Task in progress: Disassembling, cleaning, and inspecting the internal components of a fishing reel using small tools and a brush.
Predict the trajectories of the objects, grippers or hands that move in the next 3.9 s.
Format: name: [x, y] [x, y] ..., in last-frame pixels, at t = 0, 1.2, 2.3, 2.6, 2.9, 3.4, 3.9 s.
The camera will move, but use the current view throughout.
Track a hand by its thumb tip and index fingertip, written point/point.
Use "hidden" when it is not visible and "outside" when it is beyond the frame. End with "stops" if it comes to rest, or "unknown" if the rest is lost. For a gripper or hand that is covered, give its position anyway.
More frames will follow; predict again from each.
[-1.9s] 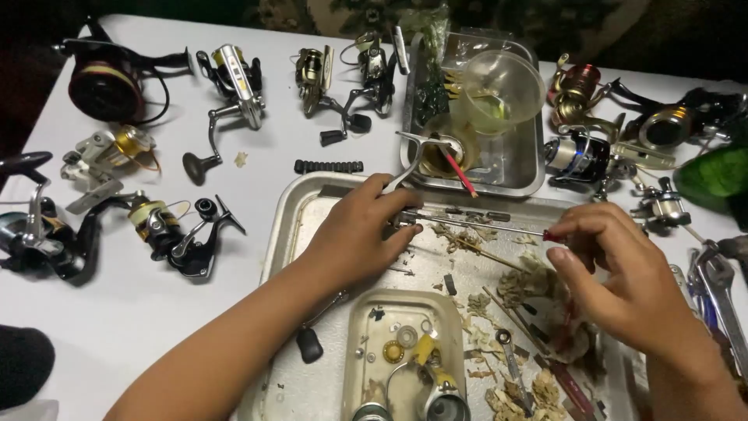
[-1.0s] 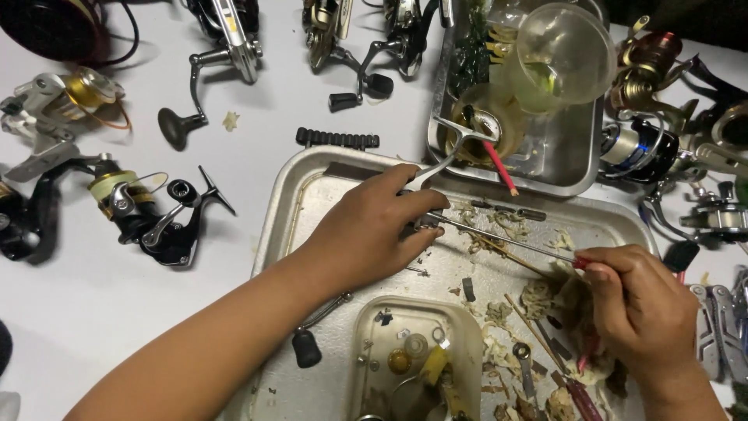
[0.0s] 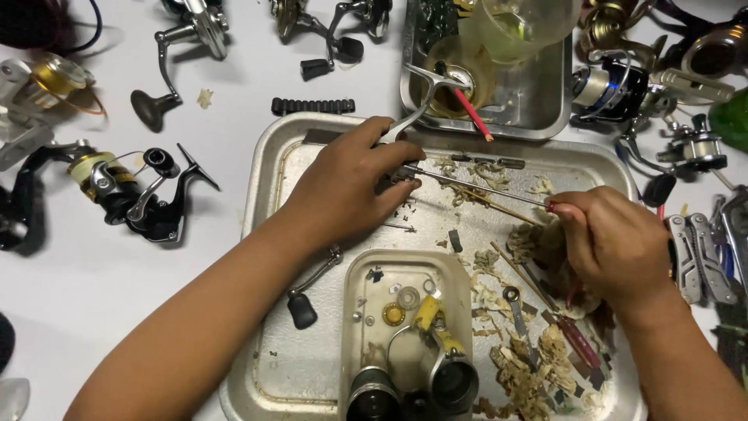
right hand: [561, 208]/[558, 208] [549, 213]/[549, 195] [541, 224]/[533, 204] [558, 212]/[553, 198] [552, 213]/[551, 199] [545, 212]/[545, 198] [539, 216]/[541, 203]

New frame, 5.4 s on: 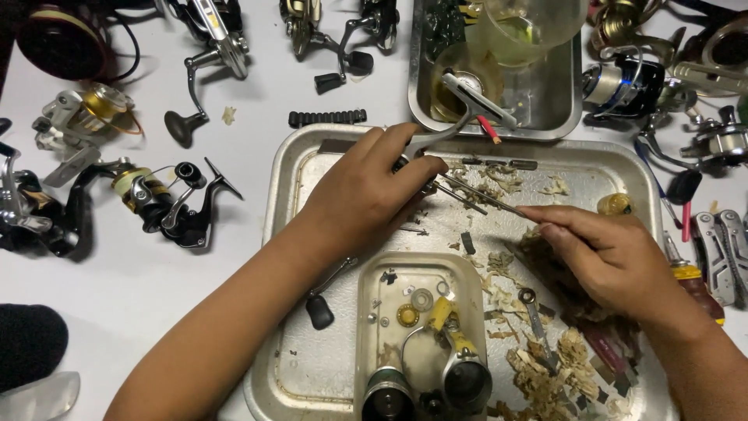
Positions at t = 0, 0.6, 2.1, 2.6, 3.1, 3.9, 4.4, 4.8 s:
silver fishing reel body: [418, 161] [410, 151] [400, 163] [403, 173] stops
long red-handled screwdriver: [526, 215] [548, 209] [520, 231] [517, 234] [513, 234] [512, 236] [507, 239] [518, 239]
left hand: [430, 191]/[434, 163] [431, 190]/[437, 157] [416, 188]/[413, 166] [407, 197]/[413, 172] [403, 197]/[408, 167] [398, 194]/[404, 168] [388, 194]/[403, 170] [392, 190]/[395, 172]
right hand: [548, 232]/[526, 211] [563, 230]/[543, 207] [541, 253]/[530, 234] [533, 251]/[525, 234] [528, 252]/[522, 235] [525, 250]/[517, 237] [518, 255]/[501, 237] [526, 254]/[522, 244]

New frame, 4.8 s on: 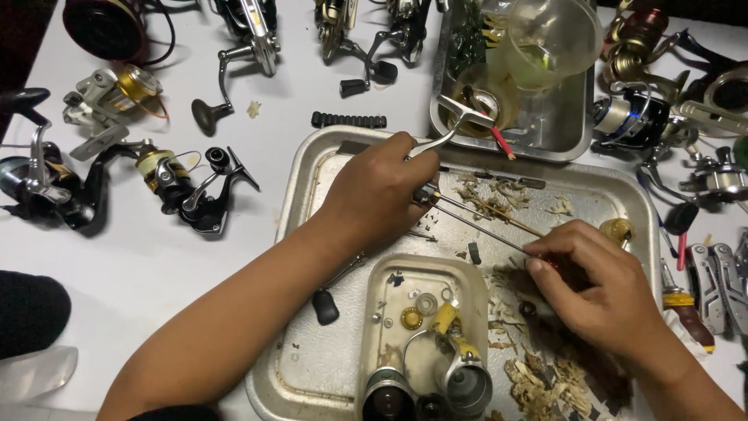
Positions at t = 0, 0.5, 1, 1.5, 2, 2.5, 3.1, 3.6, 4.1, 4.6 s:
long red-handled screwdriver: [526, 251] [524, 254] [516, 250] [515, 251] [507, 256] [509, 252] [502, 260] [546, 238] stops
left hand: [408, 195]/[414, 177] [397, 194]/[409, 176] [404, 202]/[410, 179] [402, 196]/[412, 178] [393, 186]/[408, 184] [388, 188]/[406, 186] [400, 180]/[408, 196] [406, 187]/[413, 174] [421, 190]/[415, 177] [419, 185]/[415, 177]
right hand: [534, 266]/[530, 256] [523, 275]/[530, 259] [528, 266]/[508, 246] [522, 264]/[520, 256] [520, 278]/[502, 253] [533, 260]/[497, 238] [516, 283]/[493, 256] [583, 279]/[552, 237] [568, 275]/[563, 243] [563, 272]/[554, 247]

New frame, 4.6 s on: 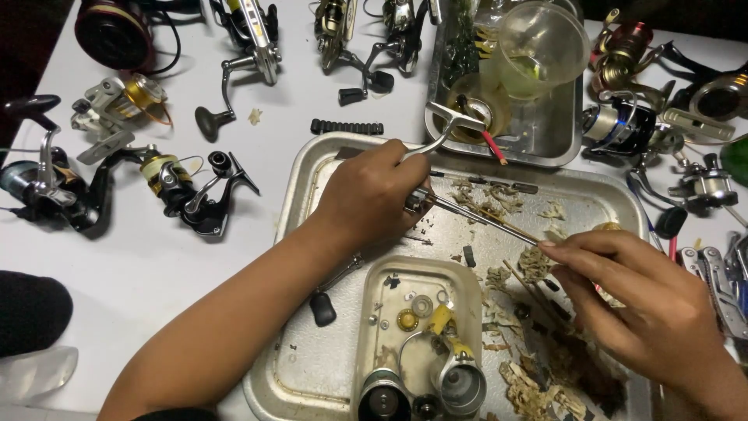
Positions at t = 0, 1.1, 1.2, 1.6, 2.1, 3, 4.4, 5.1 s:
silver fishing reel body: [414, 185] [416, 189] [416, 191] [419, 195] [421, 195] [424, 195] [417, 197] [410, 144]
long red-handled screwdriver: [539, 243] [520, 246] [518, 247] [510, 251] [511, 254] [534, 246] [507, 252] [611, 257]
left hand: [415, 189]/[411, 181] [396, 199]/[402, 190] [392, 197]/[401, 191] [392, 191]/[402, 197] [401, 187]/[405, 195] [434, 187]/[426, 192] [402, 186]/[409, 196] [427, 169]/[420, 146]
right hand: [554, 272]/[545, 247] [545, 271]/[528, 248] [548, 271]/[522, 247] [549, 283]/[519, 250] [541, 283]/[516, 252] [557, 277]/[536, 249] [537, 276]/[503, 249] [624, 292]/[606, 236]

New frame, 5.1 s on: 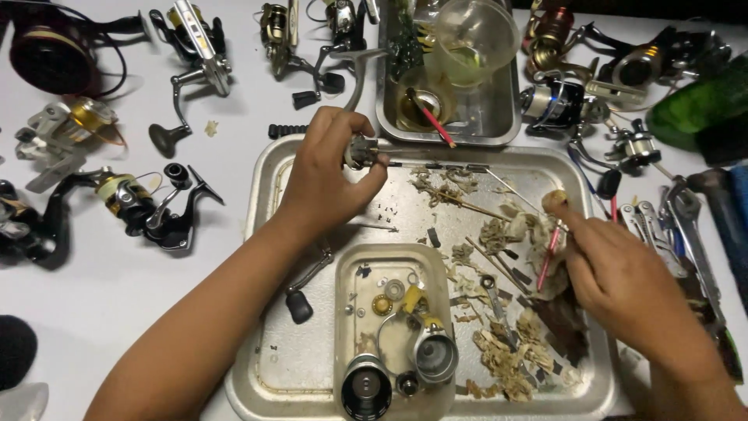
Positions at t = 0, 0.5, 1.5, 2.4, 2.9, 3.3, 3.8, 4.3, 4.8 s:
silver fishing reel body: [360, 138] [359, 133] [390, 149] [413, 162] [404, 176] [423, 202] [430, 201] [408, 153] [355, 165]
long red-handled screwdriver: [554, 220] [528, 264] hidden hidden [517, 252] stops
left hand: [380, 159]/[370, 139] [384, 155]/[376, 135] [393, 198]/[383, 103] [393, 208]/[397, 122] [411, 231]/[389, 136] [434, 251]/[416, 155] [435, 242]/[409, 141] [364, 191]/[341, 164] [357, 193]/[370, 204]
right hand: [571, 251]/[551, 203] [543, 269]/[545, 238] [461, 161]/[453, 163] [437, 176]/[428, 164] [456, 171]/[439, 152] [449, 170]/[449, 79] [409, 150]/[405, 87] [394, 128]/[380, 67] [326, 161]/[307, 96]

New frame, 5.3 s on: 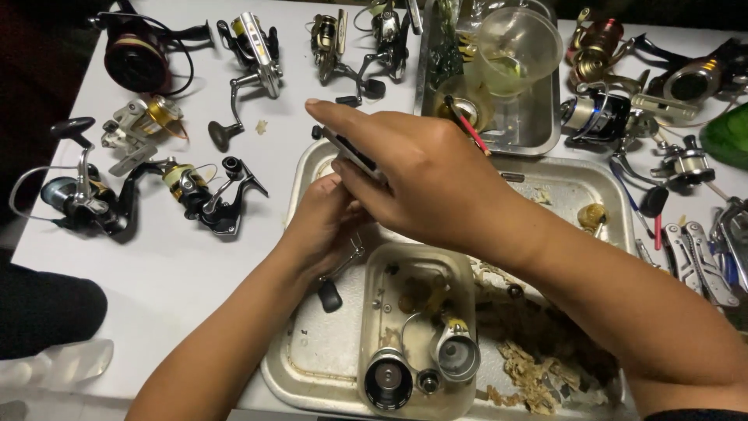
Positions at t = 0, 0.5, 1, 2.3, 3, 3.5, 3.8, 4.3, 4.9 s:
silver fishing reel body: [356, 170] [362, 172] [369, 175] [373, 169] [368, 166] [336, 148] [338, 151] [344, 154] [343, 155]
left hand: [359, 166]/[373, 182] [357, 168]/[368, 175] [357, 176]/[376, 181] [357, 167]/[378, 190] [346, 165]/[376, 183] [314, 140]/[342, 152] [317, 142]/[345, 157] [322, 148]/[348, 164] [323, 148]/[346, 167]
right hand: [345, 162]/[316, 108] [318, 147]/[315, 71] [426, 140]/[417, 113] [389, 201]/[379, 163] [391, 200]/[382, 161] [406, 216]/[405, 204] [395, 228]/[403, 217] [391, 225]/[401, 221] [395, 220]/[406, 215]

